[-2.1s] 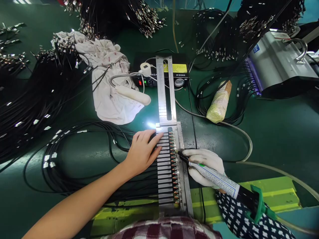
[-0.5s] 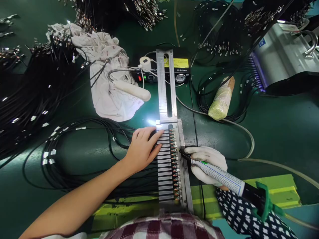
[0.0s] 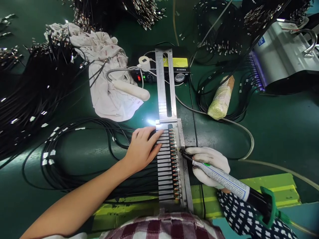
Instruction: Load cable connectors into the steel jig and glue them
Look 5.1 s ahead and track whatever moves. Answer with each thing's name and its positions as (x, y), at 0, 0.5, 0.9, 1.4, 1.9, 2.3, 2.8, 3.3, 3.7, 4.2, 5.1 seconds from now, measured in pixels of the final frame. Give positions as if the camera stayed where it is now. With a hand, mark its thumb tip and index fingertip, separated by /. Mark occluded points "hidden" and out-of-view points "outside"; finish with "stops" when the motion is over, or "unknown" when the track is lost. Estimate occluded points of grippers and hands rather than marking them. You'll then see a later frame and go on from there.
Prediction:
glue dispensing syringe with white label: (234, 186) (229, 186) (231, 189) (231, 188) (233, 190) (232, 196) (231, 196) (233, 197) (233, 197) (232, 193) (233, 202)
right hand: (192, 166)/(192, 161) (190, 168)/(190, 163) (191, 171)/(191, 166) (191, 170)/(191, 165) (192, 170)/(192, 165) (192, 175)/(191, 170) (191, 174)/(191, 169) (193, 175)/(192, 172) (193, 176)/(192, 171) (192, 174)/(191, 168) (192, 179)/(191, 174)

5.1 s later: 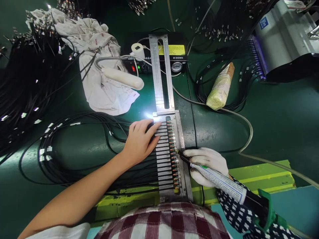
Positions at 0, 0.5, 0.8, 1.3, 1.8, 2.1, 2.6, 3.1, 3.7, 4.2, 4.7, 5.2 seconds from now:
glue dispensing syringe with white label: (231, 189) (233, 191) (233, 190) (231, 188) (234, 196) (234, 196) (236, 198) (235, 197) (241, 207) (236, 202) (239, 206) (239, 206)
right hand: (191, 169)/(190, 164) (191, 171)/(191, 167) (191, 170)/(191, 166) (191, 169)/(191, 164) (192, 173)/(191, 170) (192, 174)/(191, 170) (193, 175)/(191, 172) (192, 175)/(191, 171) (194, 181)/(194, 176) (192, 180)/(192, 175) (194, 181)/(194, 178) (194, 181)/(193, 177)

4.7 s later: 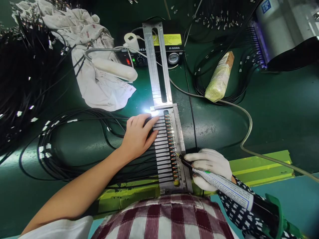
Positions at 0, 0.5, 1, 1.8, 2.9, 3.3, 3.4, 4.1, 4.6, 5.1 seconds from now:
glue dispensing syringe with white label: (238, 195) (237, 194) (239, 196) (238, 199) (238, 199) (245, 210) (242, 209) stops
right hand: (193, 173)/(192, 170) (193, 173)/(192, 169) (193, 173)/(192, 169) (193, 176)/(193, 173) (193, 176)/(192, 172) (196, 184)/(195, 178) stops

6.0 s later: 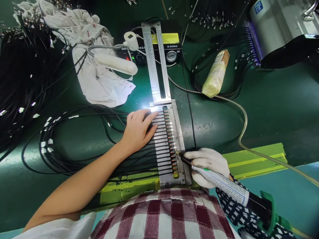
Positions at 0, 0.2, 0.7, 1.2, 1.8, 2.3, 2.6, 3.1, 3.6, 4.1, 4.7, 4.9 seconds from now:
glue dispensing syringe with white label: (234, 191) (241, 196) (236, 198) (238, 200) (238, 200) (236, 197) (242, 206) (239, 205) (240, 207) (241, 208) (240, 205) (239, 205)
right hand: (192, 170)/(191, 166) (196, 175)/(195, 170) (193, 176)/(192, 172) (194, 178)/(193, 174) (194, 179)/(194, 175) (193, 176)/(192, 171) (196, 182)/(195, 177) (195, 183)/(193, 178) (195, 184)/(194, 179) (196, 184)/(195, 180) (195, 183)/(194, 178) (195, 182)/(194, 177)

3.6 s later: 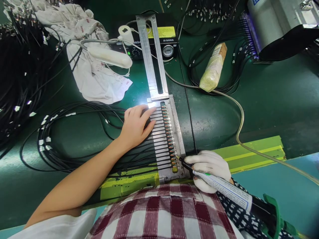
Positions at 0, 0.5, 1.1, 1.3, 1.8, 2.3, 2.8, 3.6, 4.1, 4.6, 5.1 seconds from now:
glue dispensing syringe with white label: (237, 197) (238, 197) (237, 195) (237, 194) (240, 205) (239, 203) (240, 204) (238, 201) (241, 206) (239, 211) (240, 212)
right hand: (194, 176)/(192, 172) (194, 177)/(193, 173) (193, 176)/(192, 171) (193, 175)/(192, 170) (194, 183)/(193, 178) (194, 182)/(192, 177) (197, 182)/(195, 178) (196, 179)/(194, 176) (197, 181)/(195, 178) (197, 185)/(194, 184) (196, 187)/(194, 184)

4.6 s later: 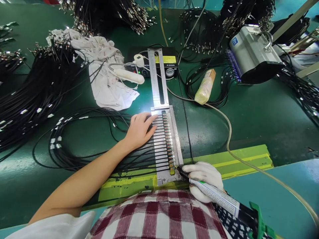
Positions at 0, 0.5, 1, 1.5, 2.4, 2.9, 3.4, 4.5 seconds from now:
glue dispensing syringe with white label: (227, 202) (229, 204) (229, 204) (229, 204) (230, 207) (231, 209) (232, 210) (231, 206)
right hand: (192, 183)/(189, 180) (191, 186)/(190, 182) (192, 186)/(190, 182) (192, 185)/(190, 182) (193, 189)/(190, 184) (193, 190)/(190, 186) (193, 192)/(191, 187) (193, 189)/(191, 184)

